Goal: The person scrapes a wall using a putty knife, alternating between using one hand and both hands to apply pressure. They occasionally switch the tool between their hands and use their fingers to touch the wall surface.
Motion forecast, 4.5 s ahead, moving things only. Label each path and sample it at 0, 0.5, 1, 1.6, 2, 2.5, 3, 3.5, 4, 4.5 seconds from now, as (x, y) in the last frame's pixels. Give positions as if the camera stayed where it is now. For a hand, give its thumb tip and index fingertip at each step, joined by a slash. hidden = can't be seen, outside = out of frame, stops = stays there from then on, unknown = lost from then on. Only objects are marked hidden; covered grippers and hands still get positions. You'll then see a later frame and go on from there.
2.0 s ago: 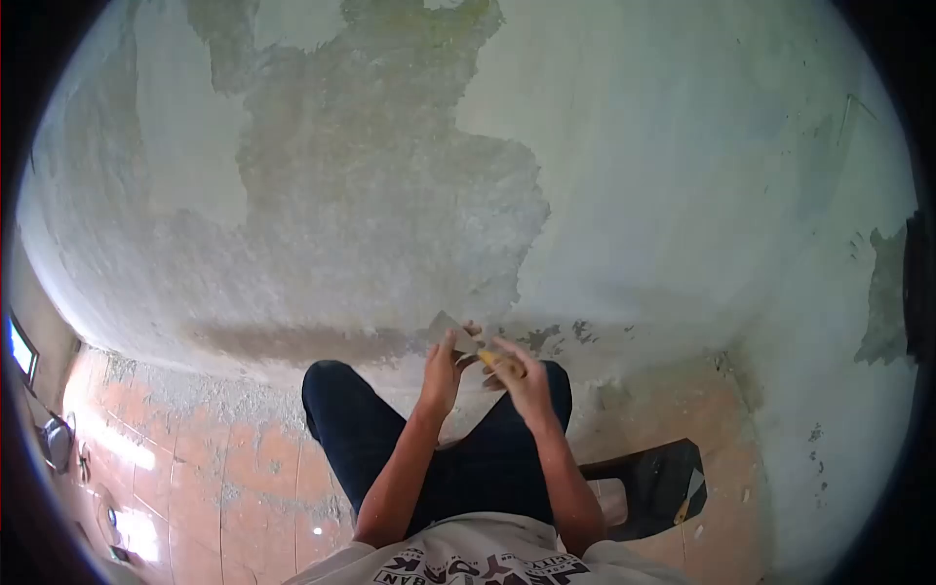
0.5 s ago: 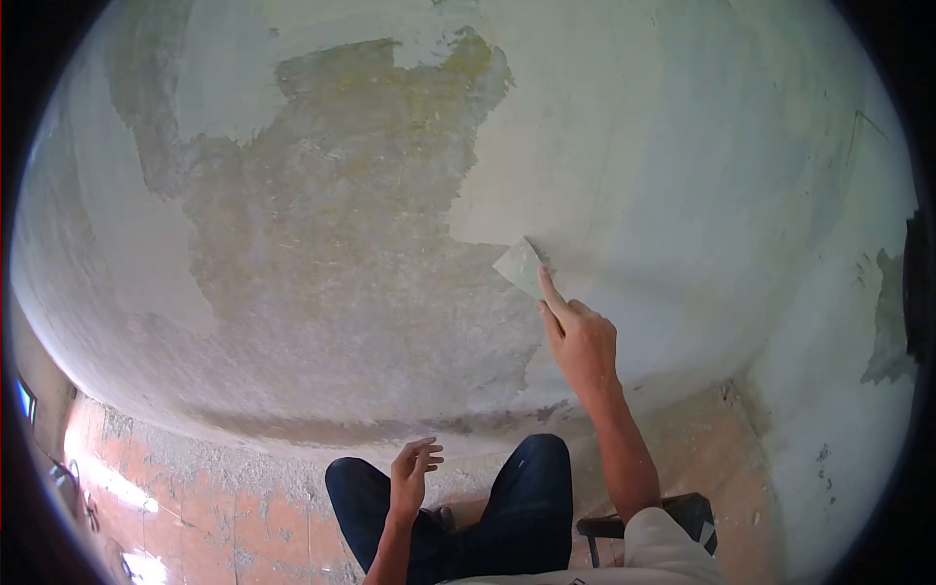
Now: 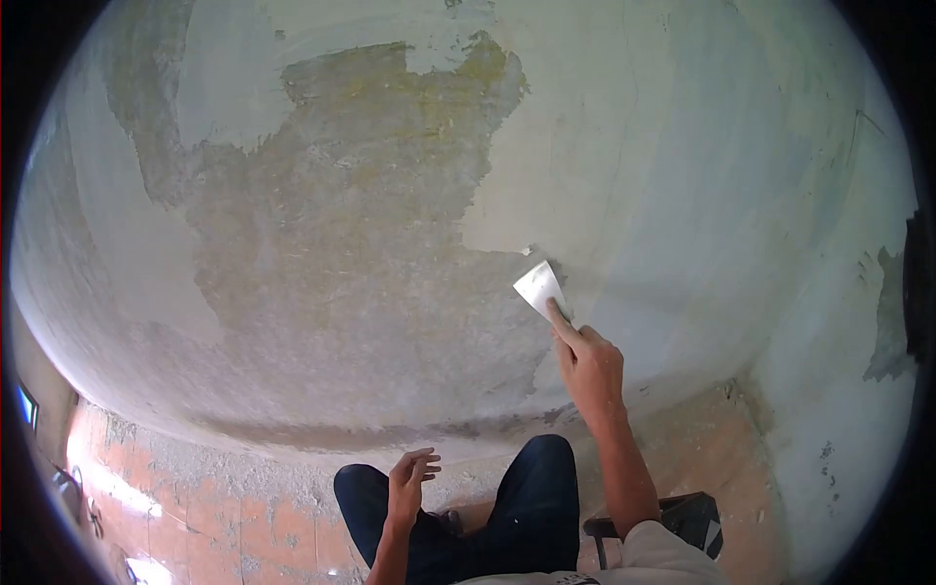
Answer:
metal putty knife with yellow handle: (550, 303) (536, 299) (527, 282) (506, 283) (469, 290) (454, 287) (450, 257) (447, 278) stops
left hand: (423, 460)/(431, 452) (405, 460)/(414, 453) (409, 466)/(420, 460) (406, 469)/(416, 462) (411, 473)/(423, 467) (410, 464)/(421, 457) (401, 466)/(412, 459) (402, 474)/(414, 466) (406, 475)/(418, 467) unknown
right hand: (559, 336)/(552, 301) (544, 330)/(538, 296) (539, 316)/(531, 282) (507, 323)/(507, 284) (471, 328)/(469, 288) (458, 322)/(452, 281) (449, 302)/(450, 255) (446, 312)/(448, 268) stops

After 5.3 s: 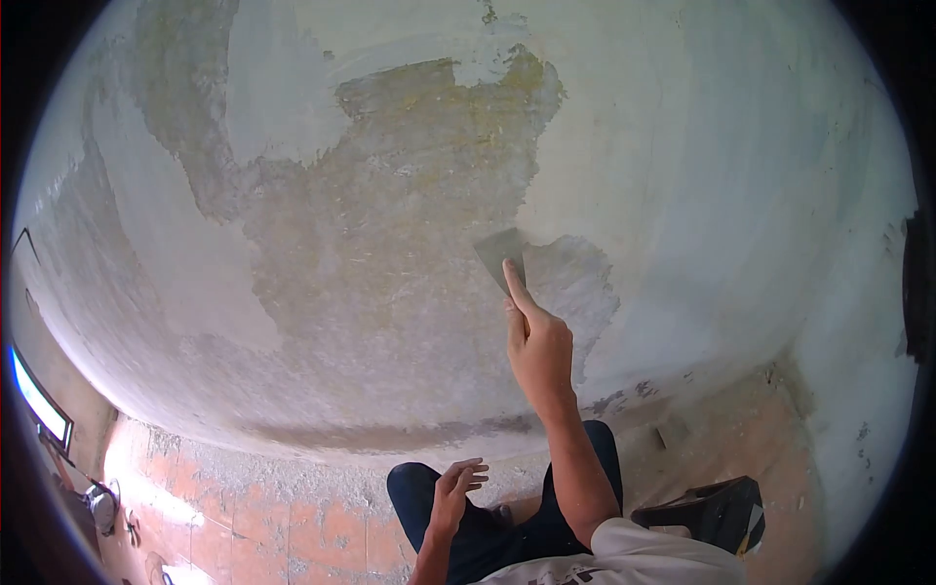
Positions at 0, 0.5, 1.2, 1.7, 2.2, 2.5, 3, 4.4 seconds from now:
metal putty knife with yellow handle: (507, 269) (508, 272) (488, 305) (483, 449) (434, 386) (431, 291) (439, 237) (420, 212)
right hand: (512, 308)/(510, 266) (508, 308)/(510, 264) (493, 336)/(500, 291) (492, 479)/(501, 440) (522, 472)/(516, 475) (536, 459)/(537, 455) (543, 452)/(541, 447) (524, 489)/(519, 481)

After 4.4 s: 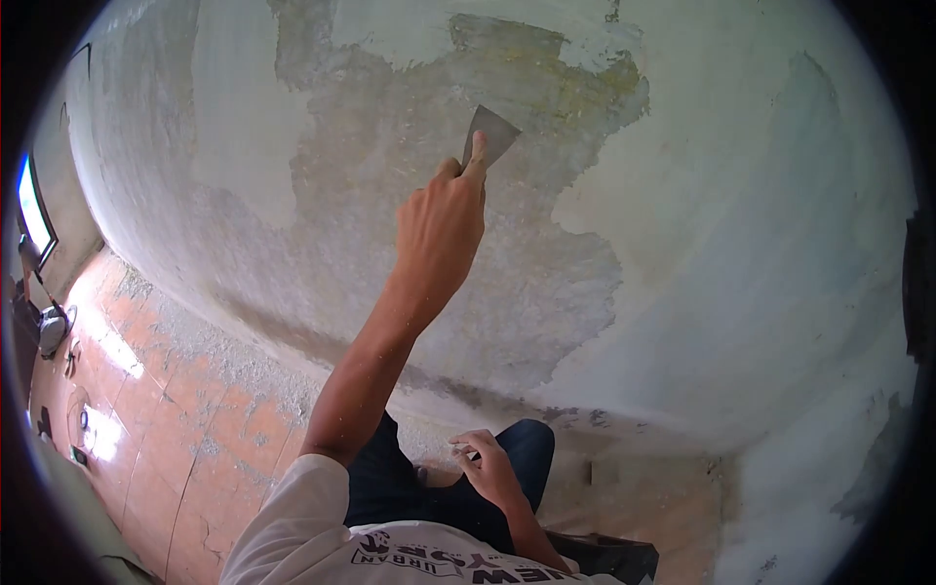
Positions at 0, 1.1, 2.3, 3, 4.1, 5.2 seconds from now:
metal putty knife with yellow handle: (481, 149) (502, 150) (532, 118) (550, 95) (487, 386) (549, 354)
left hand: (475, 181)/(480, 142) (494, 184)/(503, 146) (527, 152)/(532, 112) (542, 122)/(552, 87) (507, 397)/(499, 366) (470, 414)/(470, 402)
right hand: (454, 452)/(453, 442) (456, 458)/(455, 446) (470, 452)/(470, 441) (475, 447)/(476, 438) (465, 440)/(489, 408) (541, 381)/(553, 351)

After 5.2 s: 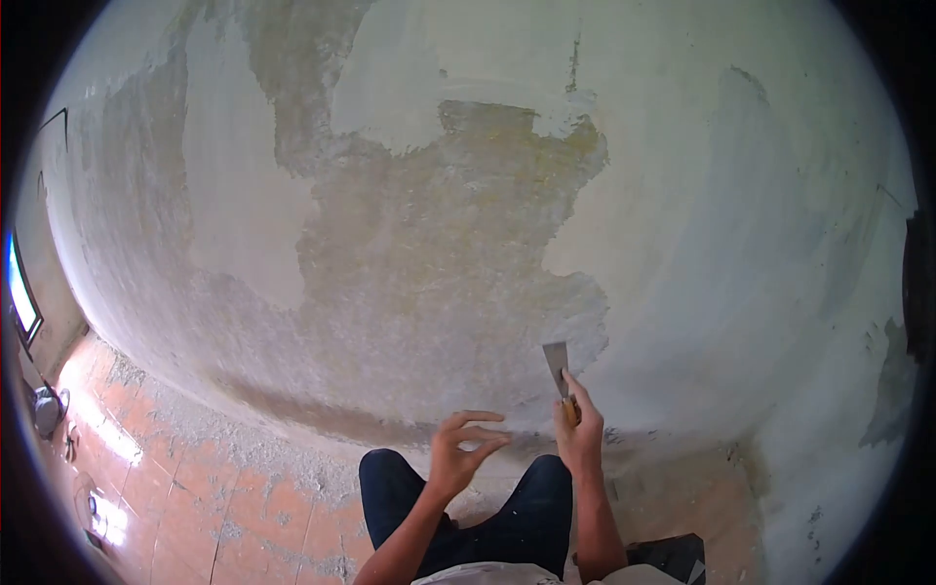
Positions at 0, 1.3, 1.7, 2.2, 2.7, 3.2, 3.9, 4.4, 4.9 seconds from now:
metal putty knife with yellow handle: (562, 380) (599, 167) (600, 155) (600, 154) (597, 135) (594, 156) stops
left hand: (507, 444)/(505, 435) (379, 414)/(384, 411) (389, 418)/(391, 414) (389, 420)/(391, 415) (388, 419)/(390, 415) (388, 419)/(391, 415) (391, 418)/(393, 415) (423, 261)/(434, 244) (479, 176)/(498, 161)
right hand: (560, 404)/(564, 378) (615, 202)/(610, 173) (616, 187)/(607, 159) (623, 191)/(611, 160) (618, 169)/(605, 140) (615, 188)/(604, 159) stops

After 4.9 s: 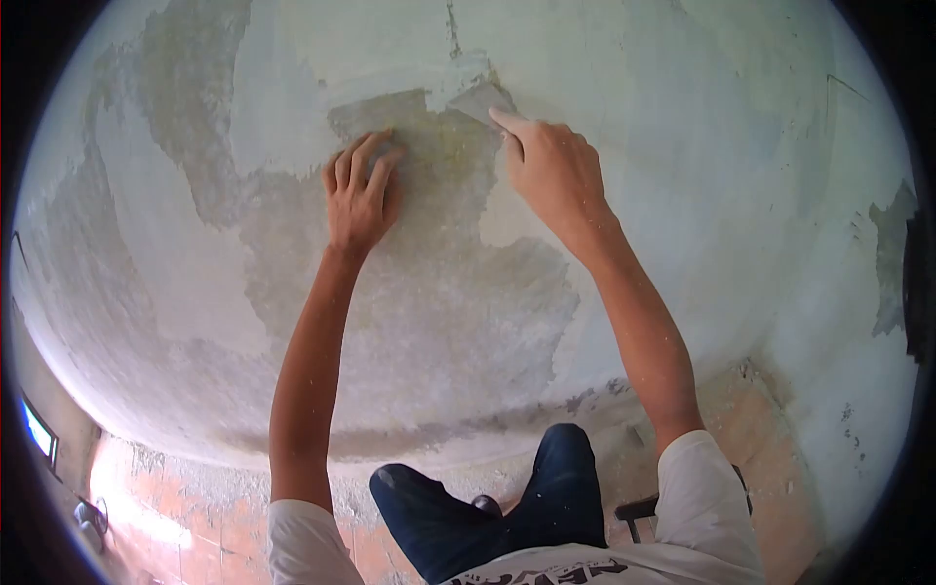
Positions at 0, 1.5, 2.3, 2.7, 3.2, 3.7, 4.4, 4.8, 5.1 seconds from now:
metal putty knife with yellow handle: (490, 111) (490, 109) (491, 92) (490, 108) (485, 91) (494, 435) (439, 404) (501, 367) (478, 301)
left hand: (387, 173)/(399, 153) (385, 175)/(398, 153) (386, 174)/(400, 152) (385, 173)/(397, 153) (382, 174)/(396, 156) (483, 440)/(486, 432) (433, 409)/(449, 400) (506, 381)/(488, 363) (485, 328)/(478, 291)
right hand: (518, 138)/(504, 115) (515, 136)/(498, 114) (517, 120)/(499, 101) (515, 132)/(500, 113) (509, 125)/(497, 98) (505, 443)/(506, 426) (502, 413)/(499, 407) (518, 425)/(518, 415) (533, 411)/(531, 407)

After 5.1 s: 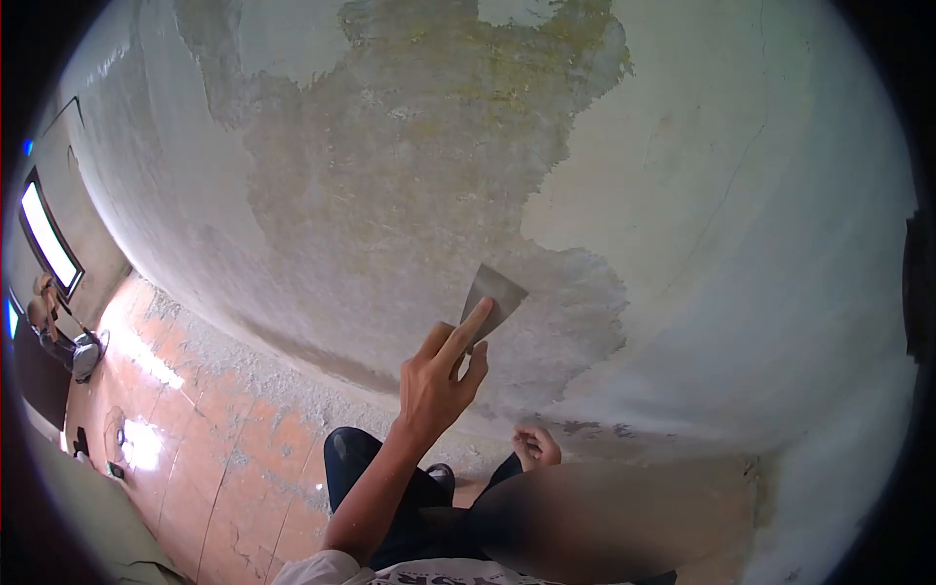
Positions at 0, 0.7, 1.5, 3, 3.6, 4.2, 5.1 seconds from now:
metal putty knife with yellow handle: (484, 310) (523, 288) (525, 280) (525, 259) (526, 257) (534, 237) (549, 233)
left hand: (482, 345)/(488, 299) (505, 337)/(472, 276) (502, 318)/(495, 263) (498, 296)/(499, 243) (502, 297)/(501, 248) (511, 282)/(509, 237) (528, 273)/(522, 217)
right hand: (512, 437)/(515, 429) (530, 273)/(493, 274) (530, 256)/(493, 267) (533, 230)/(490, 244) (533, 230)/(492, 244) (542, 210)/(497, 223) (558, 202)/(514, 215)

